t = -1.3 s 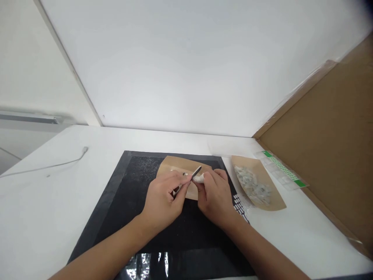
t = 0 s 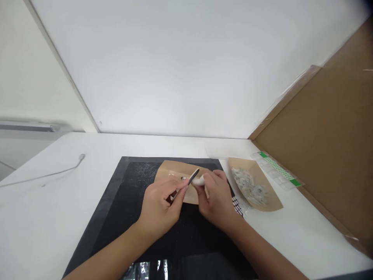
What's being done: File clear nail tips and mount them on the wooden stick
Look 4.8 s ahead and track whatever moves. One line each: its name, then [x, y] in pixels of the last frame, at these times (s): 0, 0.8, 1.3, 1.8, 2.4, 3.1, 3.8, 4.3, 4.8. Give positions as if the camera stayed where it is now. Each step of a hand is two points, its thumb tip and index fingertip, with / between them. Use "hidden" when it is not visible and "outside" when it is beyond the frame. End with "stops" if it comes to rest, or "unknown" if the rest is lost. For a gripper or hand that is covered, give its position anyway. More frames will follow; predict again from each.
black nail file: [185, 185] [187, 183] [189, 185] [187, 183] [187, 184] [186, 184] [182, 178] [182, 181] [182, 181]
clear nail tip: [192, 184] [199, 185] [196, 184] [195, 186] [195, 184] [195, 181] [221, 160] hidden hidden
left hand: [186, 187]/[193, 183] [187, 186]/[193, 180] [190, 189]/[198, 180] [193, 188]/[198, 184] [189, 186]/[194, 181] [188, 187]/[195, 186] [184, 182]/[187, 176] [184, 183]/[186, 179] [185, 183]/[186, 179]
right hand: [198, 181]/[202, 190] [200, 180]/[203, 186] [198, 182]/[199, 185] [198, 184]/[197, 184] [199, 184]/[202, 180] [197, 183]/[203, 180] [225, 161]/[230, 163] [252, 163]/[260, 175] [252, 167]/[263, 177]

